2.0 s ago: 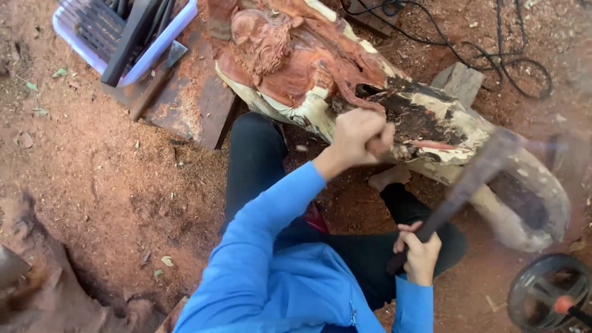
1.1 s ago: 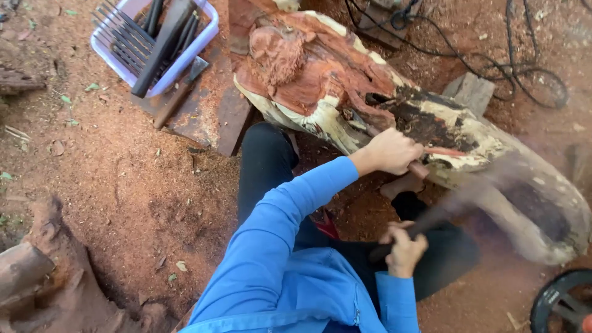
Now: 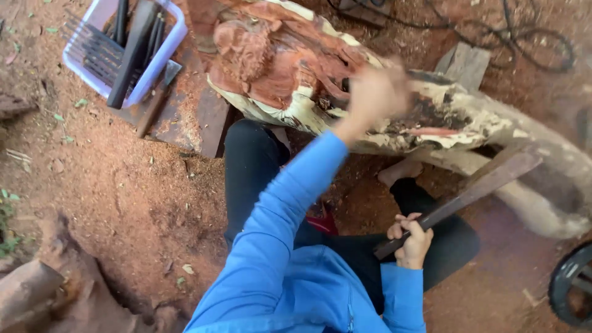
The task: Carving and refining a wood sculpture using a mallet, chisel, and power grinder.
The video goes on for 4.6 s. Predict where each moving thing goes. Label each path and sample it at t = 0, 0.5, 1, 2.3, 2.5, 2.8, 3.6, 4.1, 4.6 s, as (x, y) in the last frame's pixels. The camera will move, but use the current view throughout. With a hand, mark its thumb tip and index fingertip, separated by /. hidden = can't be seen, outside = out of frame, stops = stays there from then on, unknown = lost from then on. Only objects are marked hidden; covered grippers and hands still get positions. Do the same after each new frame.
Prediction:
long dark wooden mallet: (460, 201) (436, 179) (373, 96) (382, 124) (431, 156) (364, 175) (371, 161) (516, 241) (525, 240)
wooden-handled carving chisel: (375, 97) (288, 83) (292, 101) (371, 207) (282, 140) (295, 122) (344, 160) (375, 138) (364, 144)
left hand: (401, 93)/(398, 90) (316, 88)/(310, 78) (311, 102)/(305, 95) (363, 197)/(375, 188) (313, 132)/(310, 125) (318, 122)/(312, 112) (359, 175)/(354, 172) (408, 156)/(399, 142) (393, 147)/(383, 147)
right hand: (405, 221)/(410, 219) (390, 219)/(395, 214) (403, 184)/(419, 149) (415, 195)/(427, 171) (416, 230)/(426, 205) (378, 253)/(394, 229) (380, 238)/(399, 219) (441, 277)/(456, 266) (438, 271)/(452, 259)

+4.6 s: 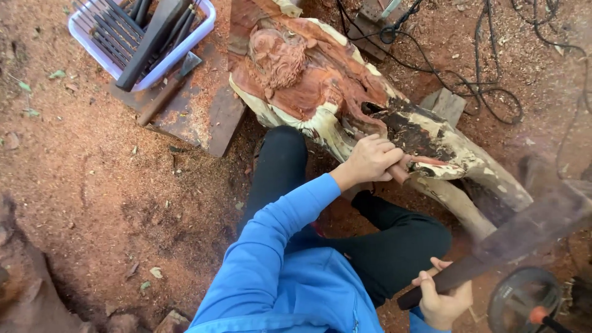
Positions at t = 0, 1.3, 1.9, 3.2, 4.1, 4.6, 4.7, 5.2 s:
long dark wooden mallet: (500, 248) (487, 280) (473, 271) (410, 198) (419, 214) (418, 226) (407, 198) (468, 246)
wooden-handled carving chisel: (377, 154) (397, 192) (389, 165) (376, 150) (370, 151) (377, 149) (377, 148) (388, 157)
left hand: (404, 159)/(394, 158) (425, 211)/(432, 200) (414, 181)/(409, 174) (389, 170)/(393, 160) (386, 170)/(389, 165) (389, 168)/(393, 160) (391, 166)/(395, 159) (423, 175)/(409, 162)
right hand: (426, 274)/(438, 263) (429, 280)/(444, 273) (403, 252)/(416, 248) (366, 226)/(373, 227) (371, 224)/(378, 226) (379, 224)/(386, 229) (365, 224)/(373, 227) (418, 259)/(425, 253)

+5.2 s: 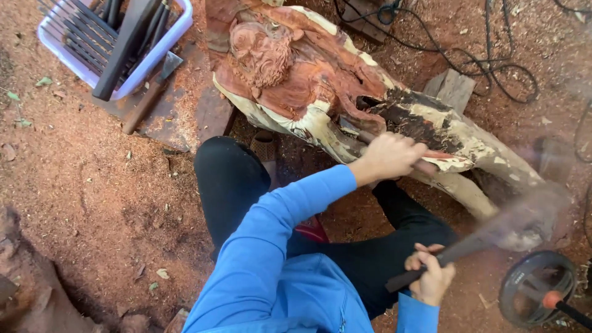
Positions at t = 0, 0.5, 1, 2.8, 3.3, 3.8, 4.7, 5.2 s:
long dark wooden mallet: (476, 240) (423, 198) (419, 193) (450, 171) (454, 160) (457, 182) (520, 298) (456, 195)
wooden-handled carving chisel: (388, 150) (384, 152) (379, 148) (371, 136) (381, 128) (382, 138) (385, 144) (380, 142)
left hand: (427, 168)/(411, 154) (404, 163)/(404, 157) (396, 162)/(401, 152) (400, 128)/(387, 134) (402, 127)/(397, 125) (403, 137)/(396, 142) (418, 140)/(404, 147) (406, 146)/(401, 141)
right hand: (423, 255)/(430, 248) (384, 230)/(395, 221) (370, 227)/(377, 225) (421, 221)/(420, 213) (488, 236)/(497, 223) (445, 220)/(440, 208) (456, 277)/(472, 273) (400, 230)/(405, 227)

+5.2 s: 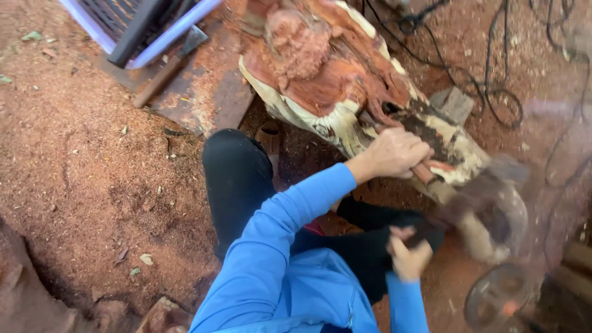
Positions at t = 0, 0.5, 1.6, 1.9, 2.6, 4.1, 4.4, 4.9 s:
long dark wooden mallet: (453, 211) (474, 220) (462, 241) (465, 238) (413, 215) (426, 206) (420, 207) (415, 196)
wooden-handled carving chisel: (400, 151) (396, 147) (402, 162) (402, 161) (387, 153) (374, 146) (376, 144) (375, 151)
left hand: (424, 158)/(420, 153) (421, 152)/(419, 146) (436, 183)/(427, 178) (433, 193)/(430, 177) (406, 172)/(408, 160) (385, 165)/(387, 152) (389, 161)/(391, 153) (393, 168)/(395, 157)
right hand: (395, 237)/(400, 235) (409, 231)/(414, 231) (405, 250)/(412, 247) (413, 251)/(428, 241) (381, 228)/(391, 223) (378, 233)/(385, 233) (375, 229)/(382, 227) (376, 218)/(382, 222)

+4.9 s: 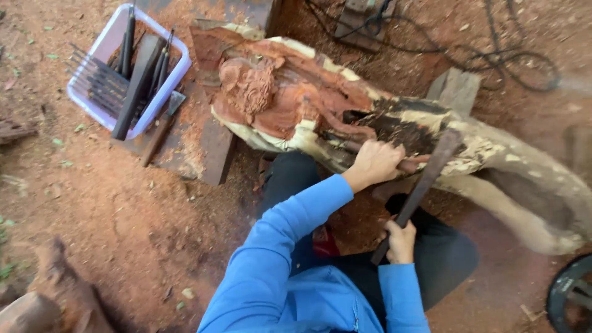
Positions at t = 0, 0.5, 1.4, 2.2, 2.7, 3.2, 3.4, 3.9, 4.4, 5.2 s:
long dark wooden mallet: (421, 190) (422, 186) (424, 186) (486, 263) (455, 259) (405, 222) (442, 244) (469, 256) (422, 217) (460, 267)
wooden-handled carving chisel: (370, 154) (375, 149) (373, 130) (380, 172) (382, 169) (383, 161) (384, 161) (379, 160) (390, 182) (382, 166)
left hand: (393, 166)/(393, 154) (393, 161)/(391, 151) (410, 135)/(401, 134) (396, 186)/(395, 183) (397, 181)/(398, 175) (396, 179)/(399, 165) (397, 178)/(400, 164) (392, 176)/(395, 165) (408, 194)/(408, 185) (396, 181)/(395, 175)
right hand: (385, 221)/(392, 224) (385, 223)/(392, 225) (387, 220)/(394, 220) (415, 255)/(416, 254) (386, 238)/(389, 244) (375, 236)/(383, 240) (394, 242)/(402, 249) (410, 243)/(416, 249) (378, 238)/(386, 242) (391, 247)/(399, 246)

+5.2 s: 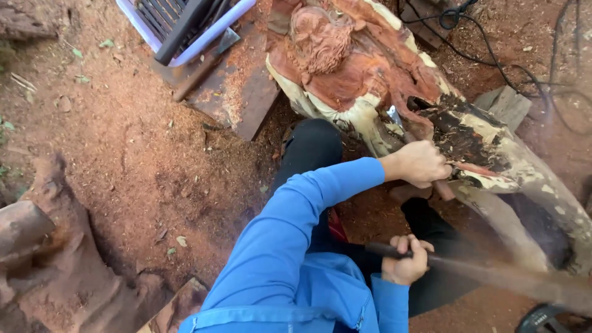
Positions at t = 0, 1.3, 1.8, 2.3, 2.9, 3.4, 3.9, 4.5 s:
long dark wooden mallet: (476, 271) (563, 280) (577, 326) (535, 298) (478, 209) (537, 283) (489, 213) (533, 239)
wooden-handled carving chisel: (421, 157) (428, 157) (428, 149) (424, 133) (421, 168) (419, 158) (420, 141) (414, 149)
left hand: (431, 175)/(432, 170) (455, 170)/(448, 164) (450, 168)/(445, 160) (461, 134)/(441, 133) (436, 182)/(436, 175) (455, 165)/(439, 161) (436, 153)/(438, 145) (438, 165)/(431, 155)
right hand: (408, 239)/(417, 239) (469, 282)/(477, 281) (507, 295)/(526, 295) (459, 259)/(471, 258) (421, 245)/(427, 245) (446, 277)/(457, 278) (433, 242)/(438, 238) (453, 265)/(461, 262)

